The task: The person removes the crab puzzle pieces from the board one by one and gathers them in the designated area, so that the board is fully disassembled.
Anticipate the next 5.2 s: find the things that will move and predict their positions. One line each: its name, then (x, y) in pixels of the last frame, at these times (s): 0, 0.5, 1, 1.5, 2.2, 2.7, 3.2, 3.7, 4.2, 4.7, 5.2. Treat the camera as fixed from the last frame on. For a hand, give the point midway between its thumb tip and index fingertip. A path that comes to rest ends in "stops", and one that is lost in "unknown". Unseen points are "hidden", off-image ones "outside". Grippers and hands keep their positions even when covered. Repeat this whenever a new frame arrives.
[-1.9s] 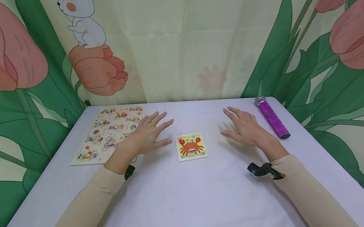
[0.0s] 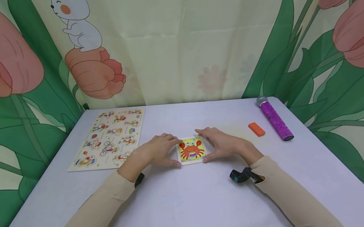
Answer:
crab claw puzzle piece: (183, 145) (183, 145) (183, 145) (183, 145) (183, 145) (185, 142) (186, 143) (186, 142) (188, 143) (192, 143) (192, 143)
left hand: (183, 154) (185, 152) (184, 155) (183, 154) (181, 149) (182, 159) (182, 163) (182, 166) (183, 166) stops
right hand: (200, 146) (203, 146) (203, 146) (203, 147) (198, 145) (189, 147) (187, 147) (186, 146) (191, 142) (193, 146) (194, 153)

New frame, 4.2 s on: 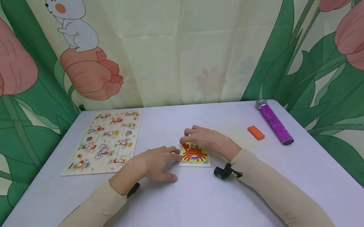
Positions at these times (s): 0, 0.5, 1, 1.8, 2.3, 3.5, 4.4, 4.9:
crab claw puzzle piece: (186, 146) (190, 147) (190, 147) (191, 145) (194, 141) (195, 142) (195, 138) (195, 137)
left hand: (181, 170) (183, 168) (182, 168) (182, 168) (183, 166) (189, 170) (189, 169) (191, 167)
right hand: (189, 145) (191, 149) (192, 156) (191, 152) (192, 145) (195, 146) (195, 142) (197, 140)

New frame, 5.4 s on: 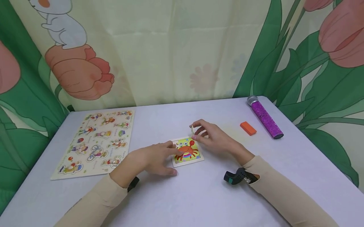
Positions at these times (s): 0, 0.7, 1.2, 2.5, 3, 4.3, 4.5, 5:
crab claw puzzle piece: (192, 131) (196, 125) (199, 122) (204, 126) (204, 127) hidden hidden (204, 127)
left hand: (182, 165) (176, 163) (175, 163) (173, 163) (173, 164) stops
right hand: (193, 133) (196, 128) (200, 124) (205, 127) (206, 128) (186, 135) (184, 137) (178, 146)

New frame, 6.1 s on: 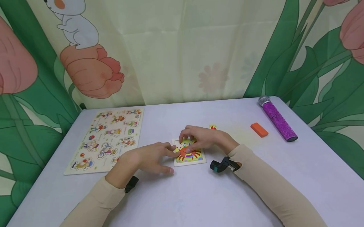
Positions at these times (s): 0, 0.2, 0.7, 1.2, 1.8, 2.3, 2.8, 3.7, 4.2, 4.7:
crab eyes puzzle piece: (187, 143) (187, 142) (187, 143) (187, 142) (186, 141) (185, 142) (190, 134) (199, 128) (207, 126) (214, 126)
right hand: (184, 148) (184, 148) (184, 148) (184, 147) (186, 142) (187, 141) (192, 137) (202, 130) (211, 129) (218, 127)

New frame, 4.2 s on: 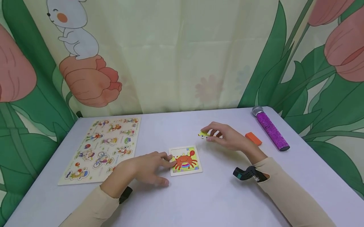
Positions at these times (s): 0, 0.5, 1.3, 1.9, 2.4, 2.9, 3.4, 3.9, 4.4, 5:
crab eyes puzzle piece: (203, 134) (210, 134) (217, 136) stops
right hand: (206, 137) (214, 135) (220, 135) (222, 135) (222, 136) (222, 135) (218, 135) (209, 136) (198, 142) (192, 150)

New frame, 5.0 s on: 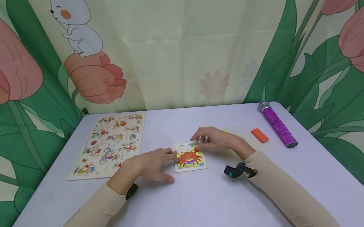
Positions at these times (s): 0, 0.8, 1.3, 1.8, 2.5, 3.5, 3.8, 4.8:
crab claw puzzle piece: (196, 148) (196, 148) (197, 147) (196, 146) (197, 137) (213, 130) (219, 130) (233, 129)
right hand: (196, 146) (194, 152) (195, 149) (195, 148) (197, 139) (215, 133) (219, 133) (234, 130)

